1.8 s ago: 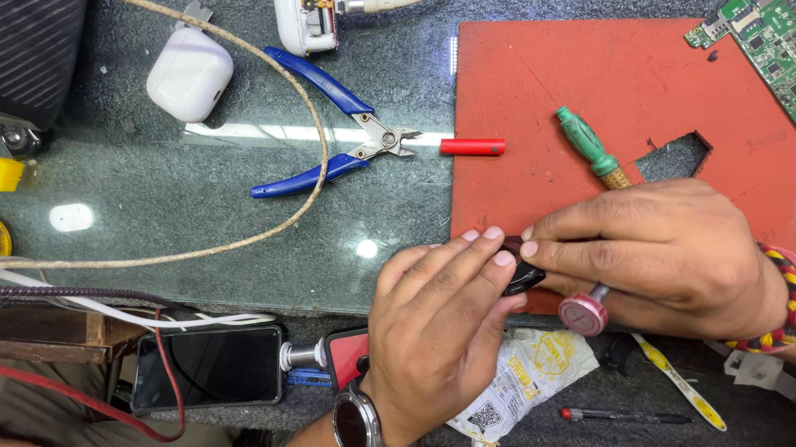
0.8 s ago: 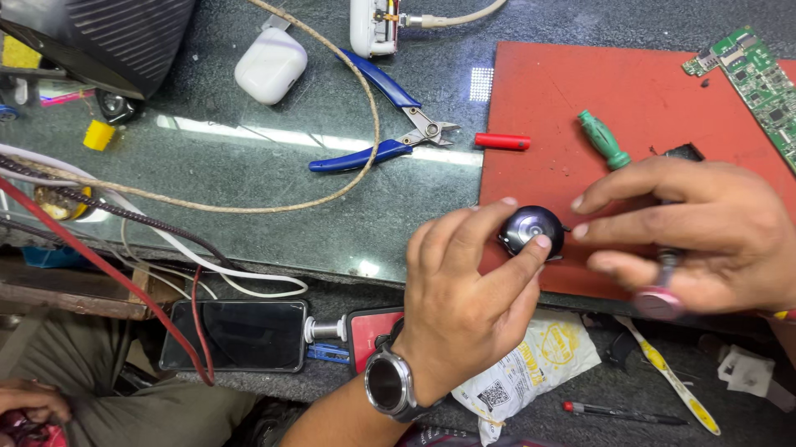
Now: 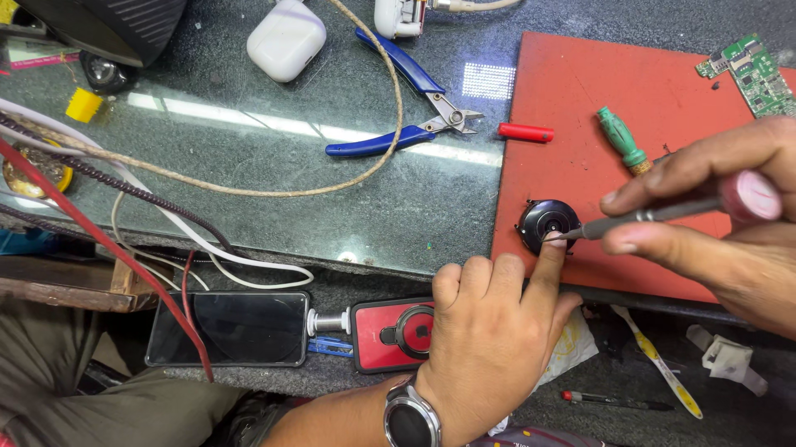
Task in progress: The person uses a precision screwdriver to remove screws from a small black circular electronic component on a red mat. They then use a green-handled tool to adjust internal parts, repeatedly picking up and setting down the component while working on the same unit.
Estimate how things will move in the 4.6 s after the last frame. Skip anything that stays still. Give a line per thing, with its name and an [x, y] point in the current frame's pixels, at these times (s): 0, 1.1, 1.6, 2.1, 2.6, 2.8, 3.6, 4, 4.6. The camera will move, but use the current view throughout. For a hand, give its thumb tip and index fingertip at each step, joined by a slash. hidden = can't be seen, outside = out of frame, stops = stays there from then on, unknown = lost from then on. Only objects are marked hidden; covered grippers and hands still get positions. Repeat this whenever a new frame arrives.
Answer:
silver precision screwdriver with red cap: [659, 214] [640, 397] stops
green-handled screwdriver: [627, 145] [627, 145] [618, 178] [596, 212] [571, 233] [581, 234] hidden hidden hidden
left hand: [573, 305]/[555, 236] [562, 270]/[560, 235] [564, 292]/[559, 235] [564, 291]/[561, 232] [562, 289]/[564, 236] [558, 288]/[554, 245] [546, 290]/[549, 245] [549, 295]/[551, 278] [552, 297]/[554, 284]
right hand: [622, 236]/[653, 183] [682, 246]/[680, 228] [617, 184]/[613, 118] [592, 228]/[594, 184] [611, 247]/[597, 226] [604, 243]/[582, 243] [577, 240]/[590, 230] [585, 246]/[558, 225] [568, 258]/[548, 236]

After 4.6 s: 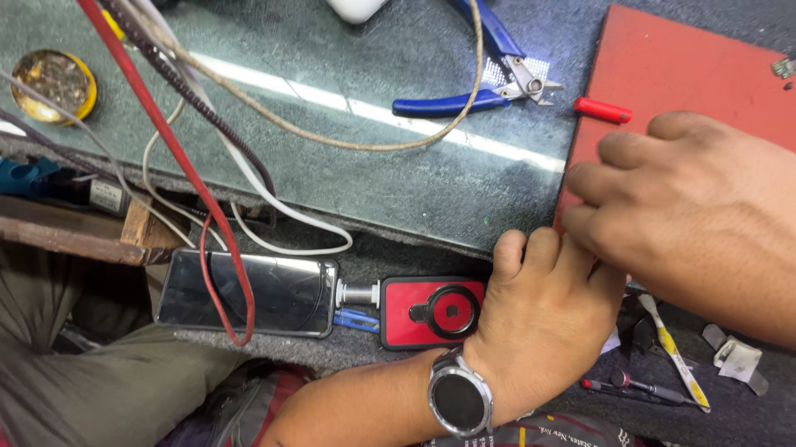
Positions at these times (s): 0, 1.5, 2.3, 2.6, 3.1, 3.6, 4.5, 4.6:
green-handled screwdriver: hidden [699, 221] [710, 216] [664, 333] stops
left hand: [600, 284]/[604, 271] [581, 219]/[585, 192] [607, 237]/[613, 215] [674, 357]/[668, 337] [663, 443]/[636, 410] [669, 411]/[628, 378] [628, 278]/[631, 229] [625, 273]/[633, 229]
right hand: [618, 248]/[598, 224] [690, 236]/[668, 213] [716, 232]/[706, 205] [677, 337]/[689, 316] outside/[685, 422] [693, 414]/[699, 398] [707, 335]/[708, 318] [659, 385]/[655, 365]

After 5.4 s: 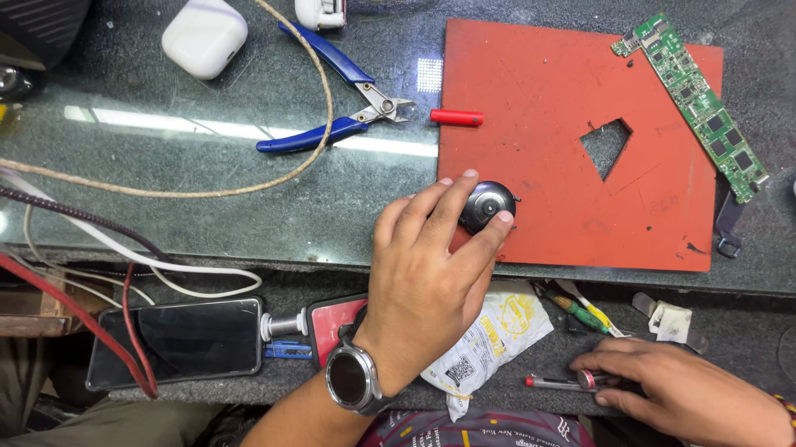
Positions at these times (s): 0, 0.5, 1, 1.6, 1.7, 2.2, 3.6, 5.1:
round black smartwatch body: [489, 207] [498, 229] [503, 242] [516, 264] [516, 265] [515, 266] [495, 232] [487, 225]
silver precision screwdriver with red cap: [612, 381] [724, 340] [700, 314] [660, 293] [657, 291] [646, 287] [606, 271] [550, 353]
left hand: [495, 253]/[507, 217] [513, 274]/[503, 222] [503, 286]/[509, 234] [519, 290]/[513, 246] [518, 292]/[513, 247] [517, 294]/[514, 248] [516, 265]/[513, 238] [505, 391]/[480, 311]
right hand: [603, 399]/[579, 369] [715, 351]/[687, 344] [722, 324]/[748, 334] [603, 295]/[635, 296] [597, 296]/[630, 297] [588, 297]/[619, 291] [558, 247]/[587, 219] [521, 335]/[533, 317]

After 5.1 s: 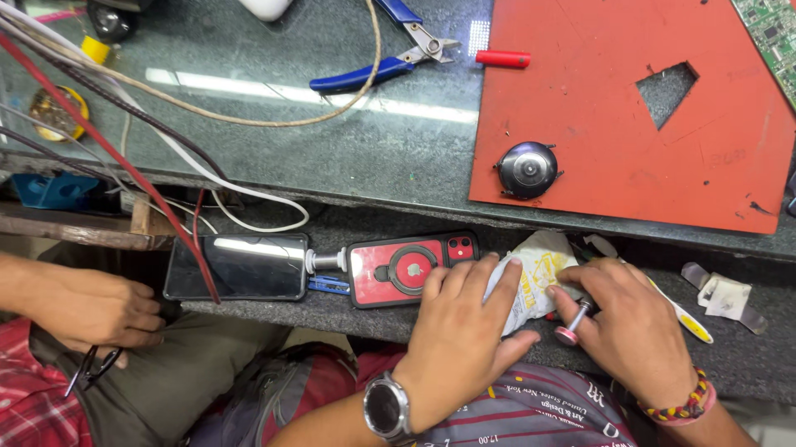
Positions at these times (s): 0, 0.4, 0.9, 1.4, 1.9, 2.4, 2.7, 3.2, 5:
silver precision screwdriver with red cap: [582, 310] [758, 414] [783, 206] outside outside outside outside hidden hidden
left hand: [532, 344]/[513, 265] [534, 313]/[549, 260] [549, 345]/[567, 297] [524, 271]/[538, 243] [512, 228]/[510, 175] stops
right hand: [554, 295]/[569, 279] [674, 377]/[625, 368] unknown

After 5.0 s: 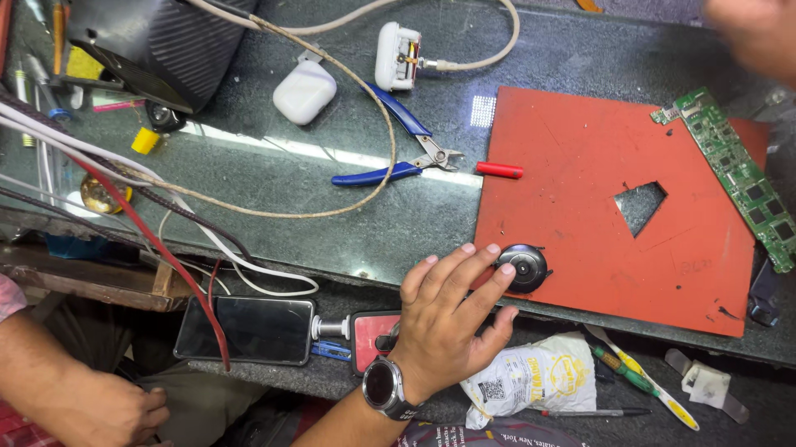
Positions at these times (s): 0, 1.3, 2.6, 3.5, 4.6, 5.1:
grey precision screwdriver with red cap: hidden [626, 152] [590, 285] [592, 297] [616, 252] [564, 268]
left hand: [508, 311]/[508, 269] [507, 307]/[506, 278] [500, 308]/[491, 293] [513, 315]/[492, 283] [526, 311]/[527, 279] [526, 310]/[526, 278]
right hand: [661, 39]/[661, 28] [652, 134]/[624, 141] [589, 299]/[575, 279] [587, 308]/[582, 282] [605, 264]/[602, 251] [578, 299]/[573, 254]

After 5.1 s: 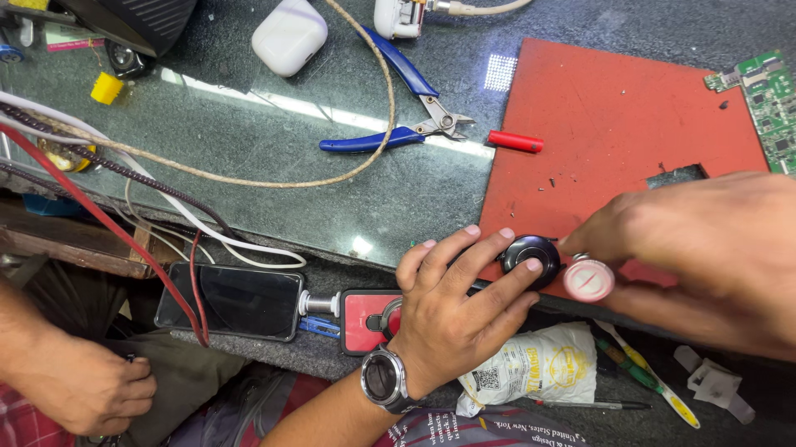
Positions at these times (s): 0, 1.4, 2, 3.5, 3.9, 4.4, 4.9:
grey precision screwdriver with red cap: [580, 258] [585, 245] [567, 281] [585, 250] [590, 249] [586, 253] [580, 250]
left hand: [530, 299]/[534, 265] [500, 291]/[491, 278] [500, 289]/[491, 271] [528, 302]/[531, 267] stops
right hand: [592, 293]/[592, 244] [587, 269]/[611, 208] [593, 315]/[583, 285] [614, 299]/[609, 280] [607, 280]/[600, 261] [630, 293]/[622, 274] [599, 281]/[580, 259]

